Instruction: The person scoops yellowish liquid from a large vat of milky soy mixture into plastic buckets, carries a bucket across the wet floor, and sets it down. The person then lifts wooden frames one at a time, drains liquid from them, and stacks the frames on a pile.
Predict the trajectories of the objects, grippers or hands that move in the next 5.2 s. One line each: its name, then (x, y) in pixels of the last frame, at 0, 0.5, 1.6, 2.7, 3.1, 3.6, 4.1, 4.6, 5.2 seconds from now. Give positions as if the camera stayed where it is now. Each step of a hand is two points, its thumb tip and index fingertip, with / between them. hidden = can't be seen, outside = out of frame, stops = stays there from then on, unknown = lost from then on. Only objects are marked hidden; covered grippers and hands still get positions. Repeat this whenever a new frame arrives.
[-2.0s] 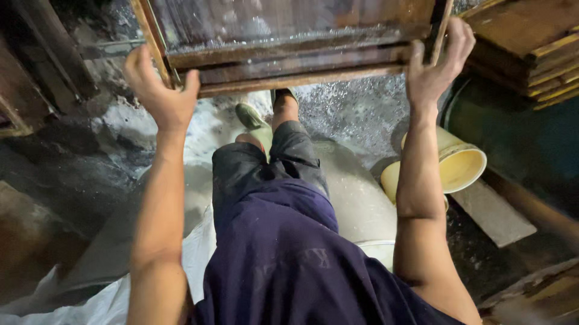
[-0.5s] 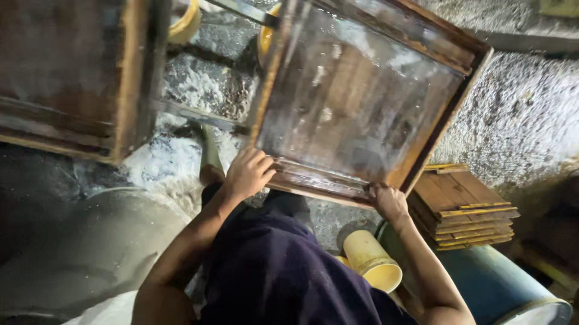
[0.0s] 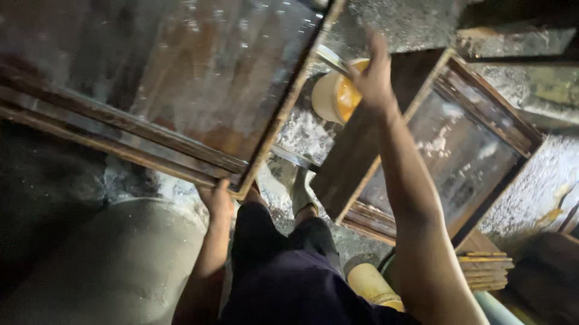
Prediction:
wet brown wooden frame tray: (172, 63) (211, 75) (241, 100) (230, 95) (313, 123) (383, 144) (402, 156) (408, 195) (399, 214)
left hand: (226, 170)/(199, 154) (228, 179)/(203, 160) (216, 178)/(166, 184) (146, 56)/(149, 54) (255, 96)/(259, 93) (361, 120)/(358, 119) (370, 144)/(362, 143) (339, 210)/(339, 209) (347, 219)/(351, 209)

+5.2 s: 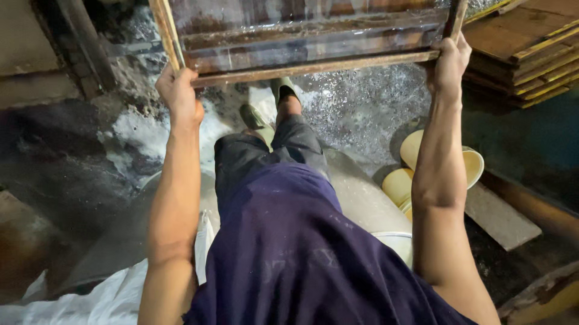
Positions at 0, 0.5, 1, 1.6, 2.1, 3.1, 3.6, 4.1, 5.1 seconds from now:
wet brown wooden frame tray: (312, 23) outside outside outside outside stops
wooden frame tray with pale board: (27, 45) (27, 45) (27, 45) (27, 45) (33, 46) (105, 20) (68, 33) (44, 25) (52, 6)
left hand: (194, 63)/(191, 46) (247, 71)/(216, 46) (243, 77)/(214, 69) (251, 61)/(223, 55) (51, 69)/(8, 89) (112, 111)/(104, 104) (56, 134)/(68, 125) outside/(4, 153) (39, 102)/(69, 78)
right hand: (439, 32)/(434, 14) (374, 48)/(395, 23) (372, 51)/(395, 39) (388, 51)/(406, 31) outside outside outside outside outside

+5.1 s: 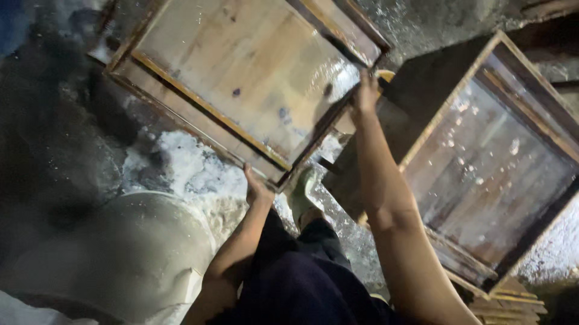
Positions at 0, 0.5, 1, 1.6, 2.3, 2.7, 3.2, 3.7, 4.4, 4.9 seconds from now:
wooden frame tray with pale board: (249, 72) (288, 92) (279, 47) (274, 46) (387, 123) (460, 169) (481, 179) (488, 183) (484, 179) (501, 187)
left hand: (236, 151)/(254, 141) (254, 133)/(244, 141) outside (197, 7)/(199, 13) (253, 41)/(260, 43) (333, 91)/(333, 93) (346, 111)/(334, 114) (345, 143)/(329, 128) (348, 145)/(341, 131) (361, 141)/(359, 133)
right hand: (366, 45)/(373, 47) (340, 101)/(374, 100) (352, 92)/(334, 108) (349, 135)/(339, 137) (475, 192)/(450, 193) (506, 232)/(512, 218) (523, 252)/(512, 240) (494, 305)/(480, 287) (464, 303)/(462, 294) (484, 309)/(478, 307)

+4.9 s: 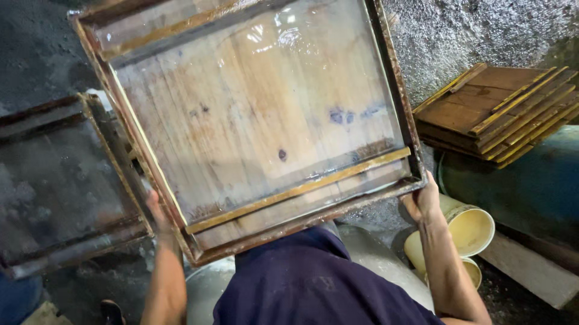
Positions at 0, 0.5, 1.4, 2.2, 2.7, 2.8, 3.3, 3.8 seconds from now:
wooden frame tray with pale board: (253, 113) (258, 129) (275, 187) (261, 116) (246, 115) (242, 122) (213, 127) (63, 189)
left hand: (148, 184)/(161, 169) (188, 208)/(193, 199) (210, 233)/(201, 217) (254, 212)/(225, 210) (252, 220)/(218, 221) (253, 226)/(217, 226) (252, 209)/(229, 202) (83, 239)/(71, 257)
right hand: (422, 168)/(413, 172) (394, 156)/(390, 157) (402, 168)/(396, 160) (357, 173)/(374, 160) (372, 174)/(387, 158) (381, 171)/(399, 155) (360, 146)/(372, 137) (123, 191)/(124, 173)

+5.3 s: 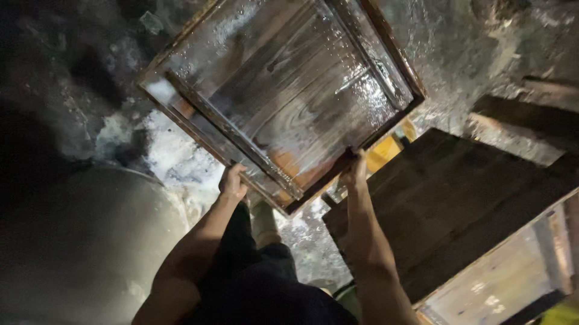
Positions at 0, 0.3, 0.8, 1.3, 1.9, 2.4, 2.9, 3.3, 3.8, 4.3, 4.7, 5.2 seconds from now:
dark wooden frame tray with orange patch: (285, 86) (294, 94) (286, 79) (292, 75) (328, 154) (400, 172) (443, 223) (473, 242) (476, 286) (443, 312) (440, 310) outside
left hand: (249, 151)/(246, 145) (276, 150)/(270, 140) (279, 24)/outside (262, 4)/(262, 19) (230, 36)/(250, 47) (325, 59)/(338, 66) (393, 135)/(399, 137) (434, 178)/(430, 184) (394, 273)/(396, 252) (408, 295)/(407, 289) (373, 277)/(378, 269) (418, 320)/(443, 308)
right hand: (356, 126)/(349, 131) (366, 121)/(351, 123) (359, 151)/(346, 142) (349, 160)/(339, 153) (400, 217)/(382, 209) (453, 268)/(434, 257) (487, 297)/(493, 286) (507, 313)/(504, 300) outside outside outside outside

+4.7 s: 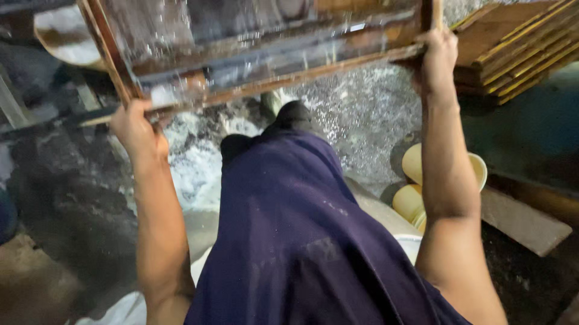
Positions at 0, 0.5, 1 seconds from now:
dark wooden frame tray with orange patch: (262, 32) outside outside
left hand: (146, 100)/(145, 90) (199, 75)/(149, 38) (135, 139)/(141, 153)
right hand: (423, 39)/(417, 22) (374, 18)/outside outside

